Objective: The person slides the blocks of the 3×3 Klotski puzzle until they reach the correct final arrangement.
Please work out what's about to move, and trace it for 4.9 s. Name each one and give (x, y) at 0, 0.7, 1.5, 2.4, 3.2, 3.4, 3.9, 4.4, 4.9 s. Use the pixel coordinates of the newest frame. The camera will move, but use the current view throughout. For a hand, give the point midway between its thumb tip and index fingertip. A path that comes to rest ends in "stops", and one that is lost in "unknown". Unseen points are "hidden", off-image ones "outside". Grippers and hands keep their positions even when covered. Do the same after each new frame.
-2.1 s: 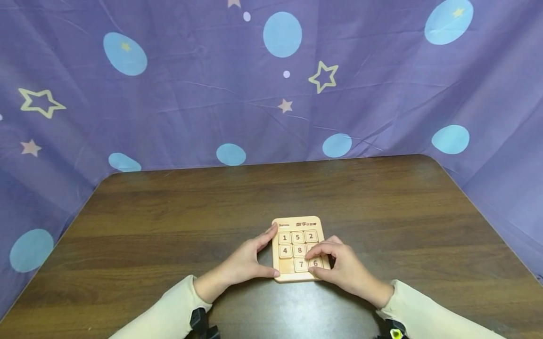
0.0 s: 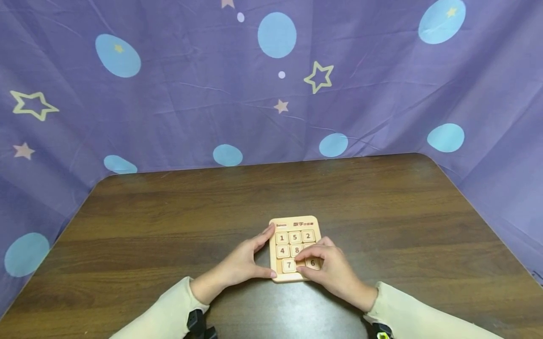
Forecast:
right hand: (291, 266) (286, 266) (290, 261) (296, 252) (295, 254) stops

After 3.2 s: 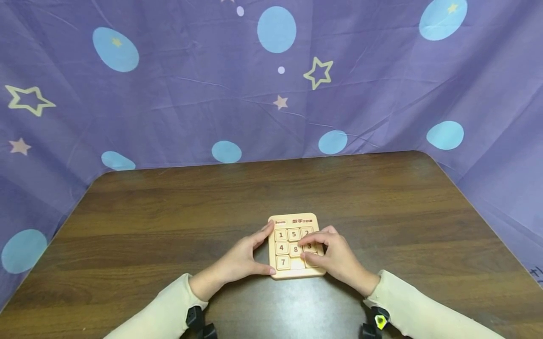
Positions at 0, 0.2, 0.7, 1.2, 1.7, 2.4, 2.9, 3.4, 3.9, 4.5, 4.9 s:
wooden number 8 tile: (295, 250) (296, 250) (296, 252) (296, 253) (296, 253) (296, 254) (297, 260) stops
right hand: (294, 251) (295, 252) (295, 254) (295, 254) (295, 254) (293, 254) (293, 258) (292, 257) (295, 241) (294, 235) (293, 235)

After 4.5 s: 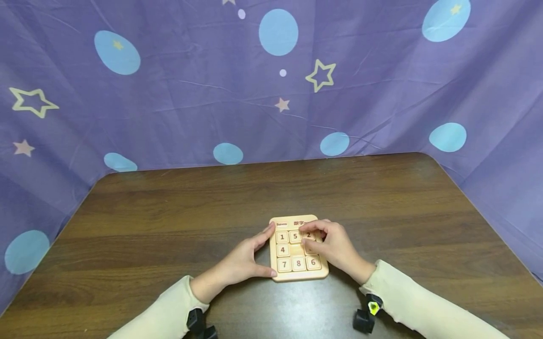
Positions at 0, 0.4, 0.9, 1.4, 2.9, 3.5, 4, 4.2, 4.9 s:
wooden number 5 tile: (295, 236) (295, 236) (295, 241) (296, 245) (297, 249) stops
right hand: (295, 237) (295, 237) (294, 241) (295, 245) (307, 235) stops

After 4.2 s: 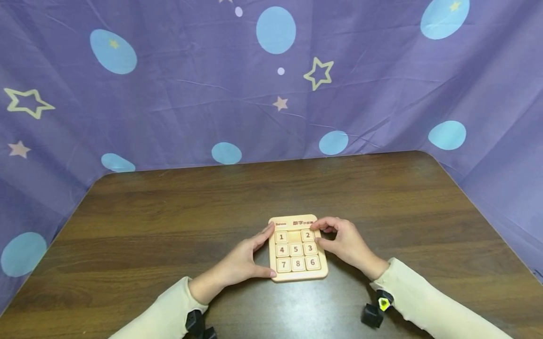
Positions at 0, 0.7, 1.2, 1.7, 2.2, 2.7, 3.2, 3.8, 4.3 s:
wooden number 2 tile: (308, 235) (307, 235) (307, 235) (305, 235) (306, 235) (304, 236) (301, 236) (297, 236) (295, 236)
right hand: (307, 235) (307, 235) (308, 235) (305, 234) (307, 233) (305, 234) (302, 234) (298, 235) (296, 236)

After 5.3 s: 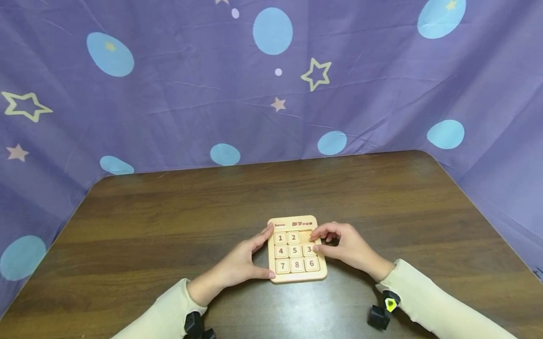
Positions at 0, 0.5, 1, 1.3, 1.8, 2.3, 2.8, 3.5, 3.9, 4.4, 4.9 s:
wooden number 3 tile: (309, 249) (309, 249) (309, 249) (308, 246) (308, 243) (307, 239) stops
right hand: (306, 243) (308, 248) (307, 247) (305, 245) (304, 242) (303, 237) (302, 235) (303, 241) (306, 249) (307, 258) (307, 264)

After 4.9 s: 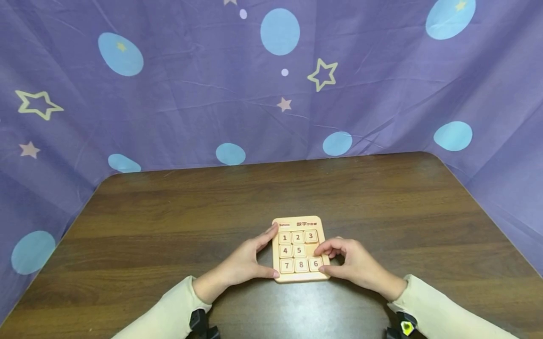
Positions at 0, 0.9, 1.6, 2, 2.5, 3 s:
wooden number 6 tile: (316, 264) (315, 260) (313, 253) (313, 251) stops
right hand: (311, 263) (310, 260) (310, 253) (309, 251) stops

